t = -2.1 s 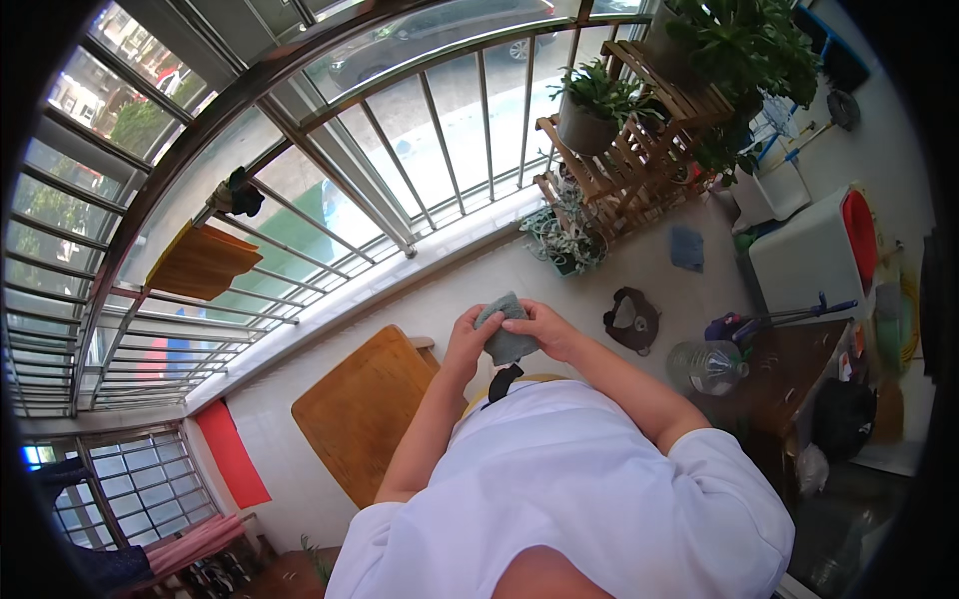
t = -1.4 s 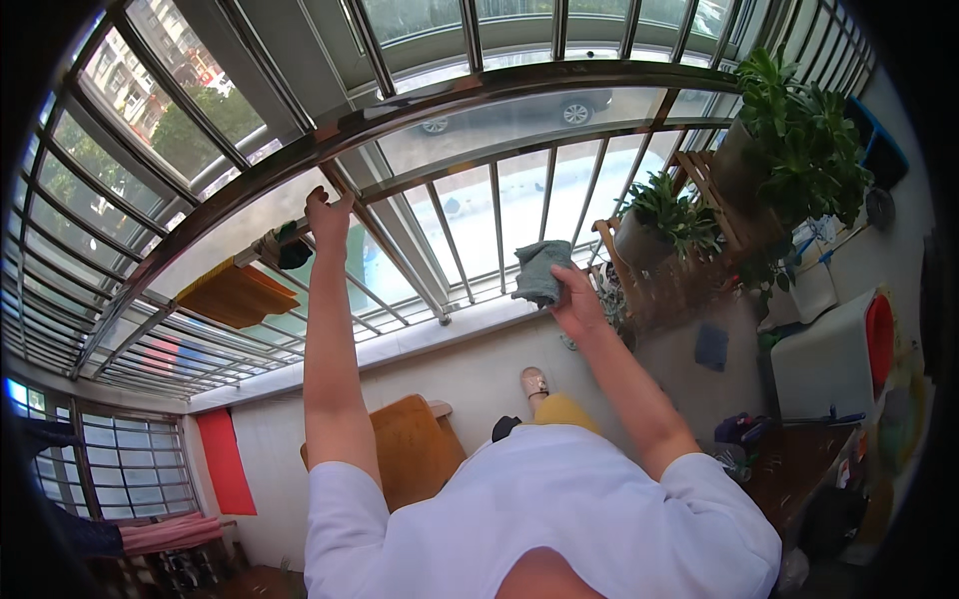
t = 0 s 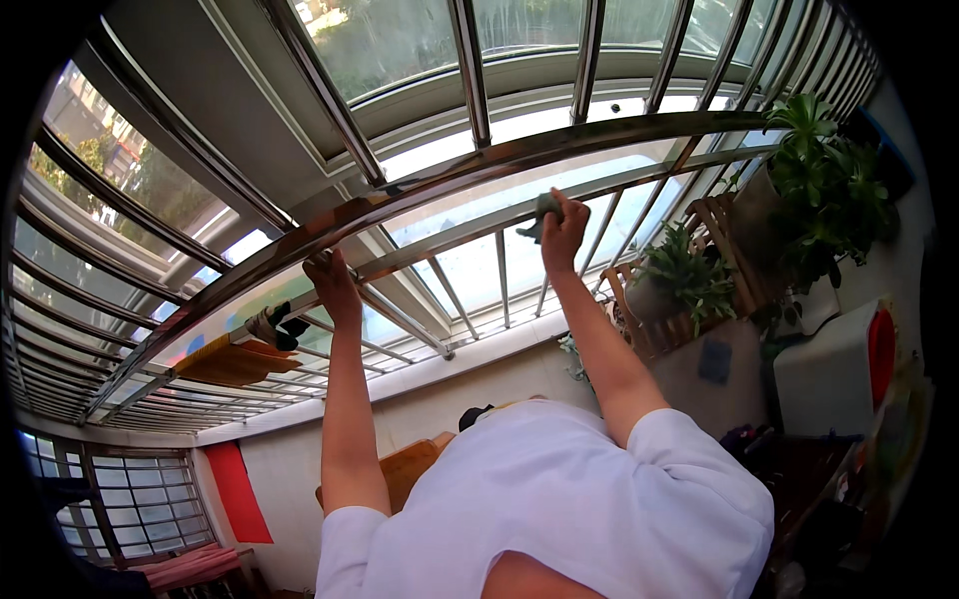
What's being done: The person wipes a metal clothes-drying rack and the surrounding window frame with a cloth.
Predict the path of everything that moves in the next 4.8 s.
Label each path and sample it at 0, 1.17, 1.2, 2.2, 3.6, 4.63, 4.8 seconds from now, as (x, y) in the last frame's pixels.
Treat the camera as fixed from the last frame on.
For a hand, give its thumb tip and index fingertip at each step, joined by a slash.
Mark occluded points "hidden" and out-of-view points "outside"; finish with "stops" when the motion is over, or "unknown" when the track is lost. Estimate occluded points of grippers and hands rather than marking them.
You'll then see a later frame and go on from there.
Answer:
gray-green cleaning cloth: (542, 216) (613, 110) (591, 118) (229, 290) (167, 332) (139, 359) (124, 374)
left hand: (336, 252)/(318, 250) (310, 180)/(315, 169) (311, 180)/(316, 170) (248, 298)/(221, 290) (188, 332)/(170, 337) (152, 365)/(138, 367) (138, 375)/(127, 379)
right hand: (551, 214)/(555, 191) (628, 120)/(643, 101) (606, 123)/(621, 98) (267, 310)/(237, 298) (224, 263)/(219, 240) (121, 346)/(111, 312) (122, 341)/(112, 314)

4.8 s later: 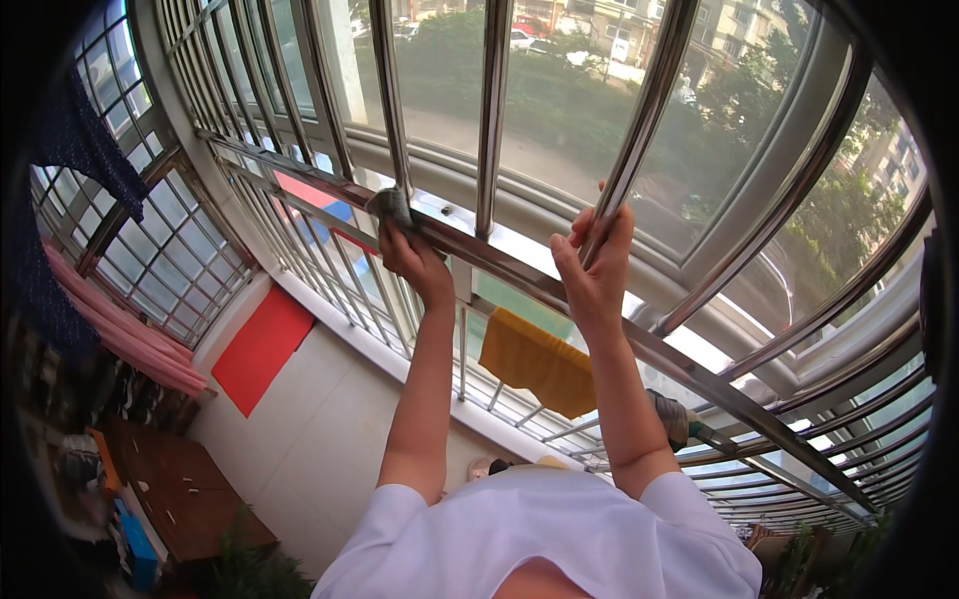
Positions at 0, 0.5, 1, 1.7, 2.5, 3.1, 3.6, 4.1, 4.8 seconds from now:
gray-green cleaning cloth: (391, 207) (384, 210) (371, 198) (331, 174) (295, 160) (267, 154) (248, 145) (233, 141) (228, 139)
left hand: (413, 237)/(387, 217) (412, 231)/(383, 220) (400, 216)/(371, 206) (356, 206)/(329, 183) (308, 188)/(292, 164) (276, 178)/(262, 154) (259, 167)/(247, 147) (242, 160)/(231, 144) (236, 157)/(227, 141)
right hand: (557, 241)/(594, 202) (543, 246)/(589, 192) (551, 248)/(598, 202) (568, 208)/(629, 197) (298, 126)/(315, 102) (305, 130)/(329, 100) (305, 132)/(333, 104) (230, 149)/(232, 130) (250, 126)/(258, 103)

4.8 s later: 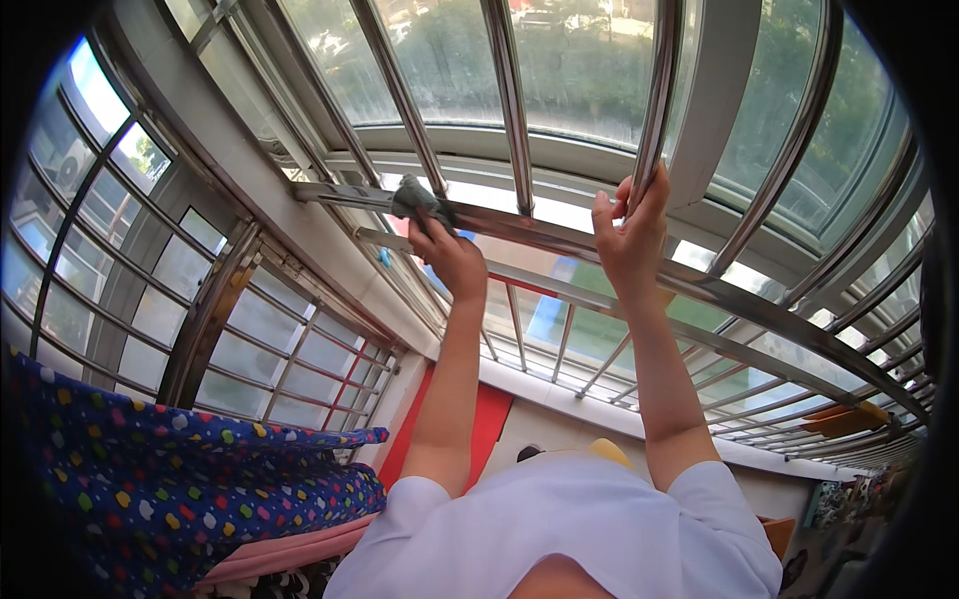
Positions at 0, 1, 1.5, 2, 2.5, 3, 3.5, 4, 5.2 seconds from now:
gray-green cleaning cloth: (418, 201) (375, 200) (311, 191) (309, 231) (301, 299) (236, 238) (208, 232) (225, 235) (146, 196)
left hand: (450, 238)/(419, 207) (399, 210)/(384, 201) (326, 201)/(322, 193) (303, 227)/(305, 212) (291, 309)/(291, 285) (178, 322)/(161, 314) (196, 303)/(182, 311) (197, 310)/(184, 316) (157, 337)/(151, 338)
right hand: (602, 199)/(646, 156) (587, 209)/(632, 149) (609, 209)/(663, 173) (509, 245)/(520, 230) (290, 333)/(290, 288) (246, 257)/(223, 239) (225, 244)/(207, 239) (232, 255)/(213, 231) (139, 203)/(134, 177)

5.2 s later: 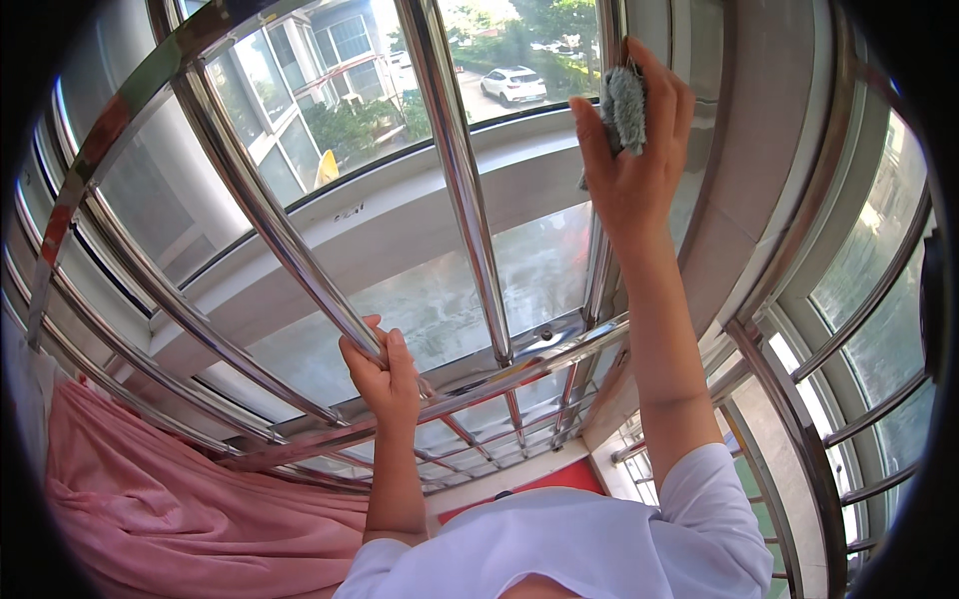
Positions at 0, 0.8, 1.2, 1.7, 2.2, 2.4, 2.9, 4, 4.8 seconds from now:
gray-green cleaning cloth: (622, 114) (566, 140) (533, 155) (531, 164) (558, 166) (608, 146) (576, 186) (539, 162) (620, 142)
left hand: (393, 333)/(374, 320) (388, 336)/(372, 326) (385, 336)/(367, 324) (349, 306)/(357, 297) (353, 315)/(352, 301) (355, 311)/(353, 297) (361, 312)/(354, 295) (366, 318)/(350, 298) (368, 316)/(350, 296)
right hand: (582, 101)/(635, 51) (560, 139)/(557, 105) (530, 154)/(524, 123) (534, 166)/(531, 130) (568, 174)/(559, 137) (581, 172)/(596, 139) (564, 190)/(570, 166) (537, 167)/(532, 133) (623, 129)/(618, 81)

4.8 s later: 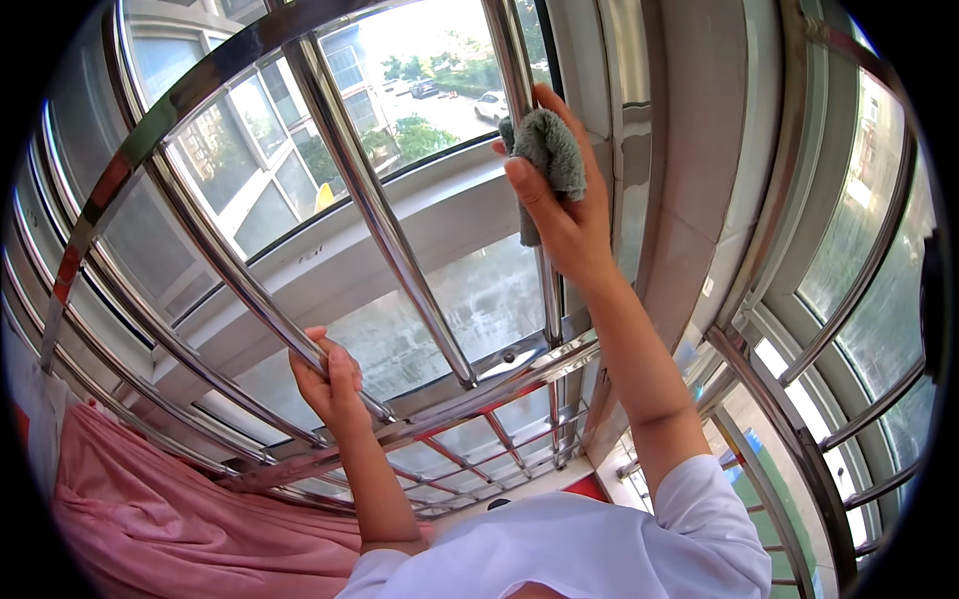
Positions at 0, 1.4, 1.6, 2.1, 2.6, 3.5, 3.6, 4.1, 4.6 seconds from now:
gray-green cleaning cloth: (545, 162) (495, 403) (452, 415) (455, 370) (338, 429) (228, 467) (239, 463) (154, 349) (170, 345)
left hand: (335, 348)/(320, 330) (393, 413)/(350, 403) (483, 460)/(440, 402) (467, 376)/(442, 347) (348, 440)/(337, 426) (241, 481)/(226, 470) (250, 470)/(241, 454) (167, 370)/(158, 350) (158, 360)/(161, 346)
right hand: (541, 149)/(541, 99) (478, 409)/(470, 373) (461, 432)/(426, 379) (431, 346)/(438, 285) (419, 326)/(416, 309) (430, 329)/(429, 288) (432, 328)/(434, 288) (425, 339)/(424, 294) (424, 337)/(425, 297)

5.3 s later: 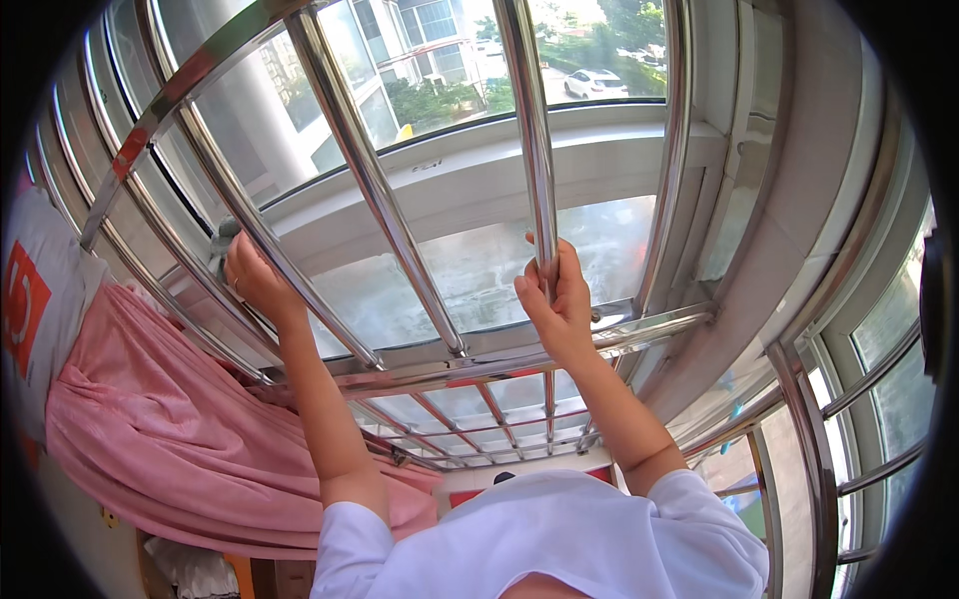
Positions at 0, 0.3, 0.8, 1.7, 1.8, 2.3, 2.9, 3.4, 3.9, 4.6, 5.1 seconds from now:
gray-green cleaning cloth: (225, 247) (309, 183) (264, 238) (335, 184) (337, 176) (380, 209) (399, 244) (486, 261) (563, 224) (553, 230) (689, 237)
left hand: (260, 242)/(250, 226) (333, 219)/(345, 191) (223, 244)/(225, 222) (370, 193)/(362, 172) (382, 184)/(379, 164) (413, 249)/(417, 206) (420, 270)/(426, 236) (476, 257)/(486, 226) (479, 248)/(518, 277) (480, 258)/(528, 289) (472, 258)/(520, 290)
right hand: (518, 283)/(530, 241) (516, 282)/(529, 242) (525, 280)/(537, 239) (521, 282)/(533, 240) (521, 283)/(534, 241) (517, 287)/(529, 241) (532, 276)/(530, 240) (522, 249)/(515, 214) (583, 207)/(584, 185) (556, 219)/(562, 192) (686, 230)/(702, 218)

